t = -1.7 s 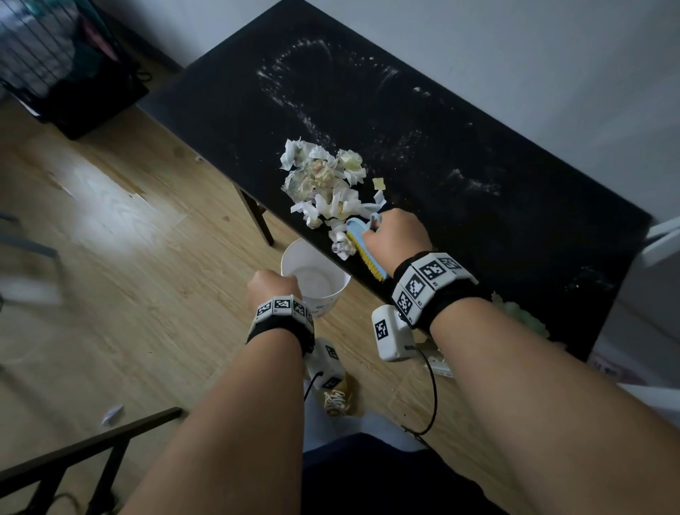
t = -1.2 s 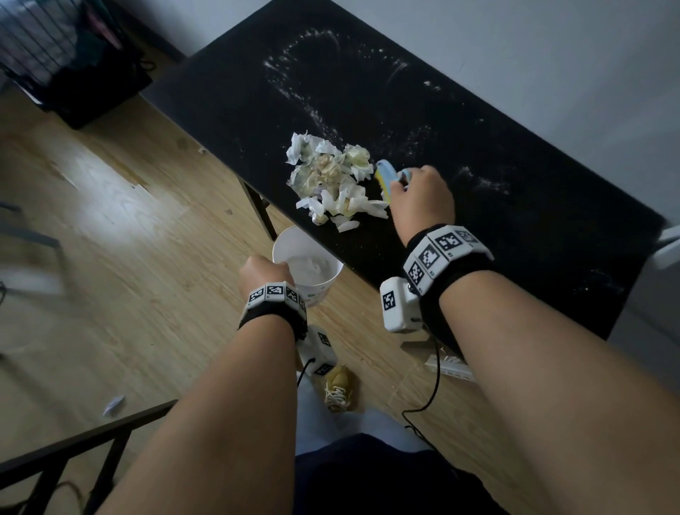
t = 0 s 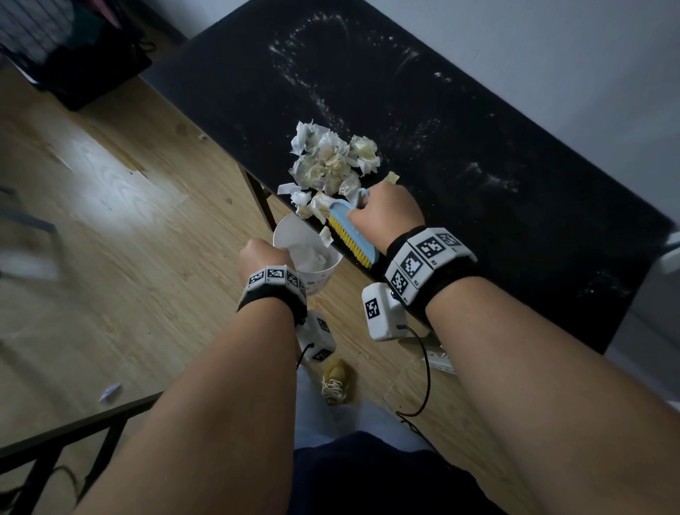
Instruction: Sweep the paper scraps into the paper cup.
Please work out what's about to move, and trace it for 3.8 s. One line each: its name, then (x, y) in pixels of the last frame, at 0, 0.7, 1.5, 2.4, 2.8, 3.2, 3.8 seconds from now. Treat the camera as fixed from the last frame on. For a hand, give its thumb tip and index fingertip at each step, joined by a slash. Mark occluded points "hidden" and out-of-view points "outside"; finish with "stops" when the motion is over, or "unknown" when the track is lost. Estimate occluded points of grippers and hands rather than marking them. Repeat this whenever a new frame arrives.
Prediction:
white paper cup: (308, 253) (297, 243) (301, 247) (308, 248) (296, 245) (276, 229) (271, 219)
blue hand brush with yellow bristles: (352, 230) (355, 182) (360, 179) (352, 199) (322, 207) (331, 140) (292, 168)
pile of crumpled paper scraps: (330, 172) (325, 172) (326, 161) (325, 158) (325, 158) (310, 156) (302, 158)
left hand: (276, 255)/(274, 264) (264, 249)/(263, 256) (272, 250)/(268, 261) (278, 249)/(275, 259) (266, 248)/(264, 259) (246, 232)/(242, 243) (238, 222)/(235, 227)
right hand: (355, 208)/(369, 220) (364, 180)/(367, 190) (371, 164)/(374, 165) (362, 196)/(362, 199) (329, 196)/(331, 200) (342, 140)/(341, 132) (304, 162)/(302, 163)

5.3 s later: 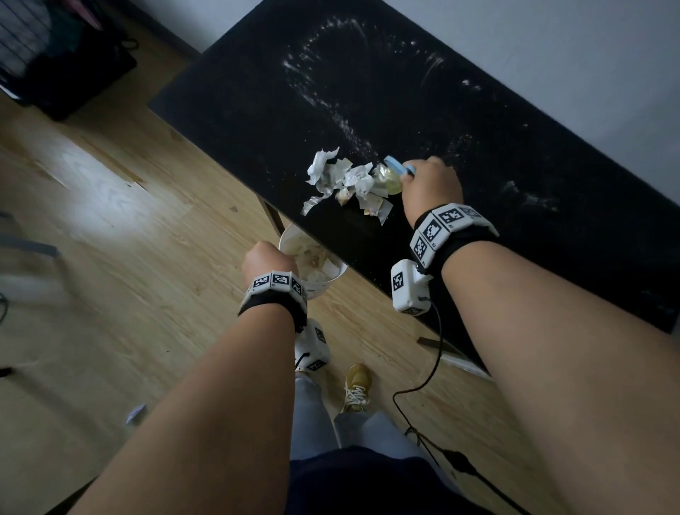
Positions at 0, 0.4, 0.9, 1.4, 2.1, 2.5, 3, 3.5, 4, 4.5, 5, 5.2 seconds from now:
white paper cup: (312, 261) (319, 269) (318, 272) (305, 266) (292, 257) (288, 255) (274, 240) (278, 239) (275, 243) (261, 231) (259, 224) (262, 232)
blue hand brush with yellow bristles: (396, 168) (378, 201) (357, 248) (364, 169) (341, 219) (322, 233) (345, 140) (318, 170) (290, 217) (310, 117) (287, 148) (270, 173)
pile of crumpled paper scraps: (351, 185) (341, 199) (330, 208) (324, 198) (310, 209) (300, 192) (302, 187) (302, 189) (279, 243) (263, 234) (260, 227) (265, 231)
left hand: (279, 261)/(279, 270) (285, 269)/(285, 278) (280, 274)/(282, 281) (266, 269)/(267, 275) (255, 258)/(257, 265) (254, 261)/(254, 269) (237, 247)/(238, 252) (245, 242)/(244, 250) (243, 247)/(240, 257) (227, 239)/(224, 247) (225, 231)/(224, 238) (228, 238)/(226, 246)
right hand: (411, 168)/(406, 165) (393, 200)/(389, 198) (364, 233)/(370, 239) (378, 166)/(374, 162) (347, 196)/(351, 206) (323, 210)/(337, 219) (351, 140)/(354, 139) (327, 164)/(331, 171) (292, 199)/(301, 206) (319, 119)/(320, 111) (298, 143)/(300, 148) (278, 170)/(283, 178)

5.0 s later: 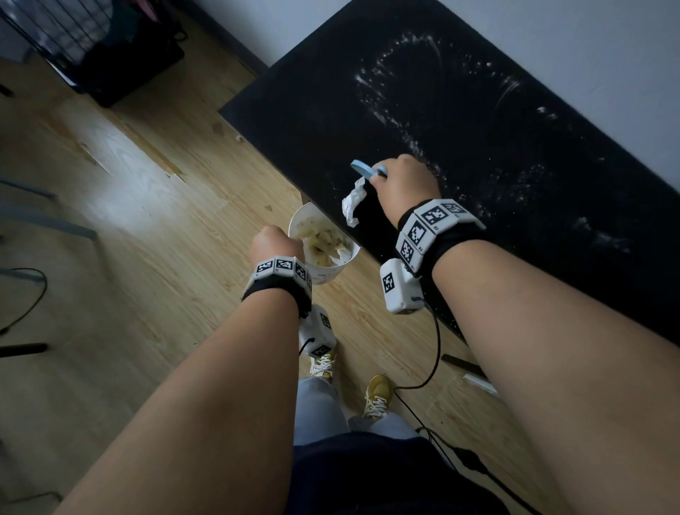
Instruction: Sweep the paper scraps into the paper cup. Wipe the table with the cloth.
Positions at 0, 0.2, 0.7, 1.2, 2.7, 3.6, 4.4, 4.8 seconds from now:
white paper cup: (324, 242) (327, 249) (324, 279) (349, 294) outside outside stops
blue hand brush with yellow bristles: (365, 170) (348, 193) (349, 237) (421, 213) outside outside outside outside
pile of crumpled paper scraps: (324, 244) (329, 249) (325, 285) (349, 296) outside outside stops
left hand: (290, 246)/(288, 253) (292, 253)/(291, 261) (287, 287)/(285, 299) (308, 277)/(299, 290) outside outside outside outside
right hand: (380, 167)/(377, 170) (359, 193)/(359, 200) (361, 234)/(362, 236) (465, 220)/(456, 225) outside outside outside outside

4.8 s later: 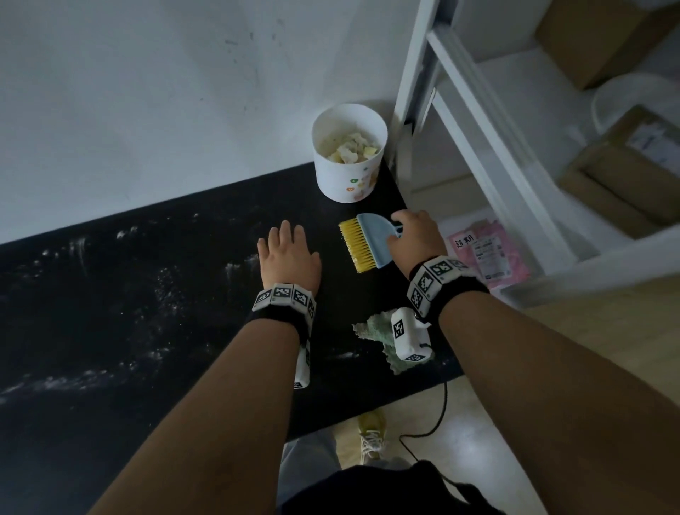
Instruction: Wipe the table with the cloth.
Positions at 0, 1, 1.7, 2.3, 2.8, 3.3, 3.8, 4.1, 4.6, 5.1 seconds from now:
green cloth: (385, 338) (407, 350) (408, 376) (446, 377) (322, 359) (223, 381) (236, 355) (298, 364) (246, 406) (280, 318)
left hand: (314, 251)/(296, 221) (345, 351)/(327, 316) (354, 361)/(338, 329) (338, 370)/(327, 334) (224, 374)/(228, 338) (187, 364)/(194, 329) (183, 348)/(187, 317) (219, 349)/(224, 316) (213, 363)/(220, 328) (183, 332)/(186, 298)
right hand: (394, 232)/(395, 216) (423, 332)/(410, 311) (409, 359)/(410, 327) (448, 382)/(450, 384) (331, 364)/(342, 360) (263, 365)/(264, 348) (263, 349)/(271, 340) (330, 358)/(340, 342) (271, 397)/(282, 375) (298, 319)/(317, 309)

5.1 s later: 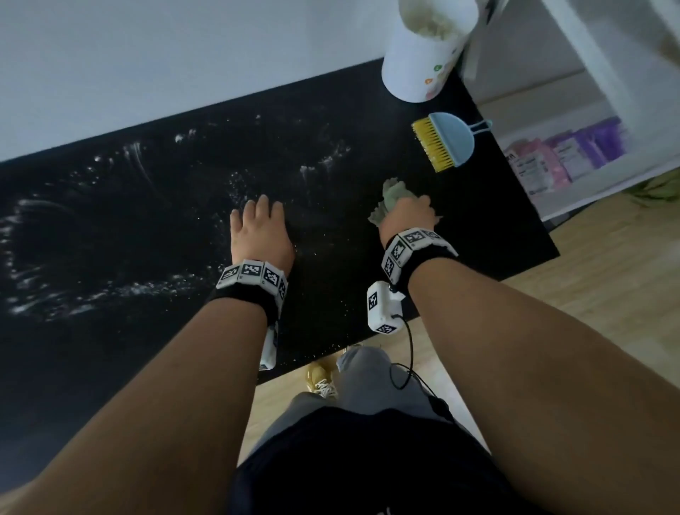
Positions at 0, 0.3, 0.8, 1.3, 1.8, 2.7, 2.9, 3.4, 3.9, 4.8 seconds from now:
green cloth: (392, 200) (329, 200) (357, 130) (294, 179) (309, 133) (290, 119) (250, 156) (281, 103) (168, 132) (246, 220)
left hand: (277, 228)/(274, 195) (264, 210)/(260, 180) (263, 187)/(254, 160) (246, 185)/(238, 161) (244, 180)/(233, 155) (213, 180)/(201, 154) (196, 178)/(186, 152) (171, 184)/(161, 156) (134, 193)/(125, 165) (184, 229)/(173, 197)
right hand: (388, 216)/(403, 207) (330, 206)/(334, 206) (357, 145)/(358, 136) (309, 166)/(298, 162) (324, 144)/(318, 139) (299, 135)/(296, 126) (267, 155)/(258, 151) (284, 115)/(302, 99) (182, 131)/(180, 121) (258, 215)/(244, 217)

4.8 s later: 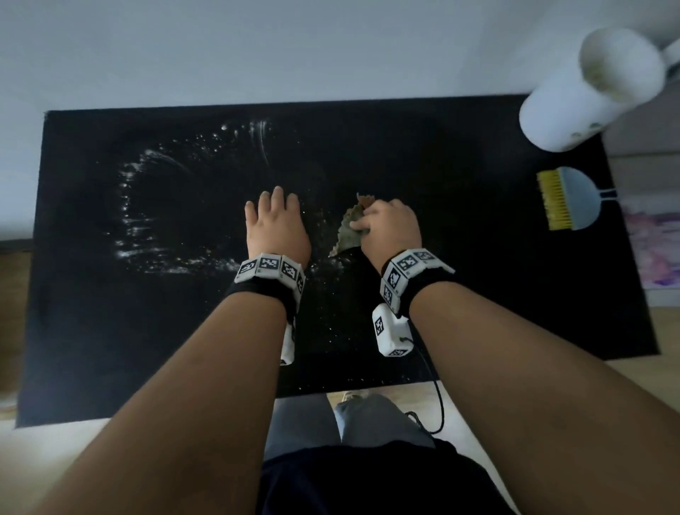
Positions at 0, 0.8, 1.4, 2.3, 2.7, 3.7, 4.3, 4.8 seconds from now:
green cloth: (351, 227) (436, 166) (379, 226) (434, 271) (396, 345) (331, 371) (348, 345) (445, 306)
left hand: (295, 222)/(292, 187) (330, 227)/(328, 193) (331, 243)/(329, 212) (343, 307)/(344, 267) (348, 331)/(357, 291) (263, 357)/(269, 317) (270, 342)/(281, 300) (318, 304)/(329, 268)
right hand: (365, 226)/(349, 223) (441, 173)/(451, 177) (382, 225)/(399, 193) (447, 272)/(467, 265) (412, 356)/(411, 330) (348, 382)/(345, 369) (365, 354)/(357, 339) (437, 327)/(447, 326)

